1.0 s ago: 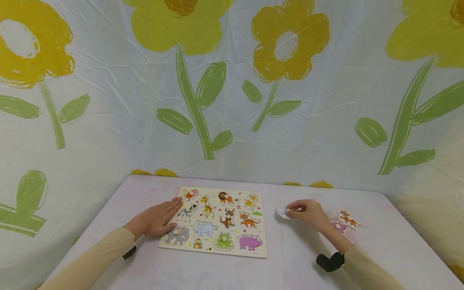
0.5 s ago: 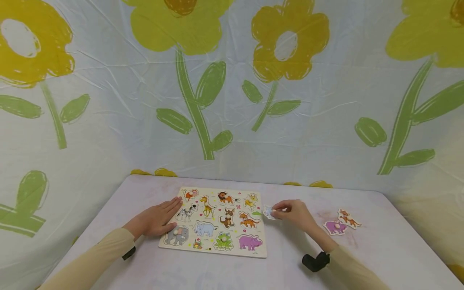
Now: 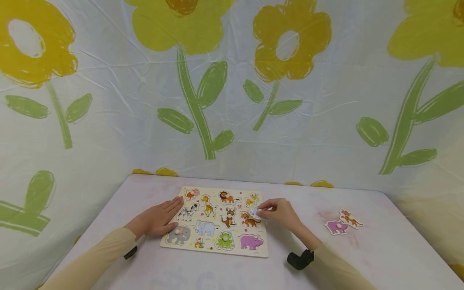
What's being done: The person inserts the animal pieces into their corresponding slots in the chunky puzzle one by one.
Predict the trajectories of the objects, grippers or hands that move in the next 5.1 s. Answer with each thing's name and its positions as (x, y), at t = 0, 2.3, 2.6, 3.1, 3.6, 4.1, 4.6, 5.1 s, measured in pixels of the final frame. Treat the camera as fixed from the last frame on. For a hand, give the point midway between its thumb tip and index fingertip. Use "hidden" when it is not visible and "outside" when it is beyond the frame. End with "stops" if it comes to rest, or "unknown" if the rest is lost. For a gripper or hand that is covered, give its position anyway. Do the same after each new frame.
light blue rhino puzzle piece: (256, 213) (208, 228) stops
right hand: (265, 212) (216, 227) (214, 228) (211, 228) (215, 226) (236, 218) (268, 224) (298, 228)

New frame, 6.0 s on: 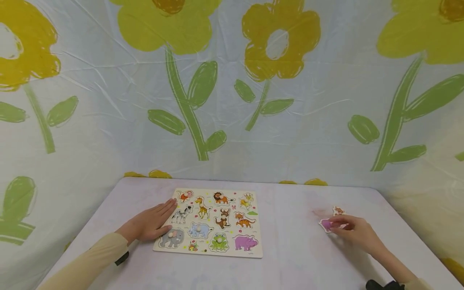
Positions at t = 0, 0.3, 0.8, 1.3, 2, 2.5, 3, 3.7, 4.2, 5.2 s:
purple hippo puzzle piece: (329, 225) (329, 225) (329, 225) (330, 225) (330, 225) (317, 226) (292, 229) (255, 235) (246, 240) (245, 242)
right hand: (338, 227) (344, 227) (344, 225) (340, 225) (339, 224) (327, 226) (300, 229) (263, 235) (253, 239) (254, 242)

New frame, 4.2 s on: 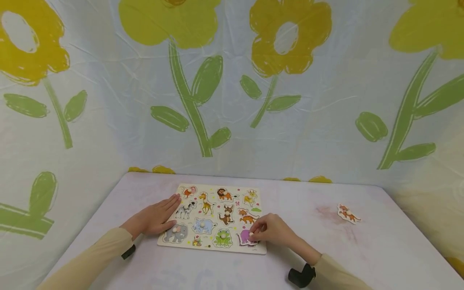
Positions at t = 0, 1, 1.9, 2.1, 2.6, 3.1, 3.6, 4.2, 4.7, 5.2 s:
orange tiger puzzle piece: (348, 214) (348, 214) (348, 214) (348, 214) (347, 213) (346, 213) (343, 214) (331, 215) (308, 211) (286, 208)
right hand: (257, 237) (258, 239) (334, 215) (351, 215) (358, 212) (356, 212) (353, 214) (341, 214) (317, 211) (294, 208)

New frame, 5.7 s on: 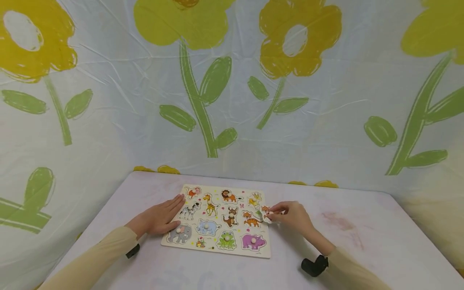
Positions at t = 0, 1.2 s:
orange tiger puzzle piece: (268, 215) (252, 219)
right hand: (277, 215) (259, 220)

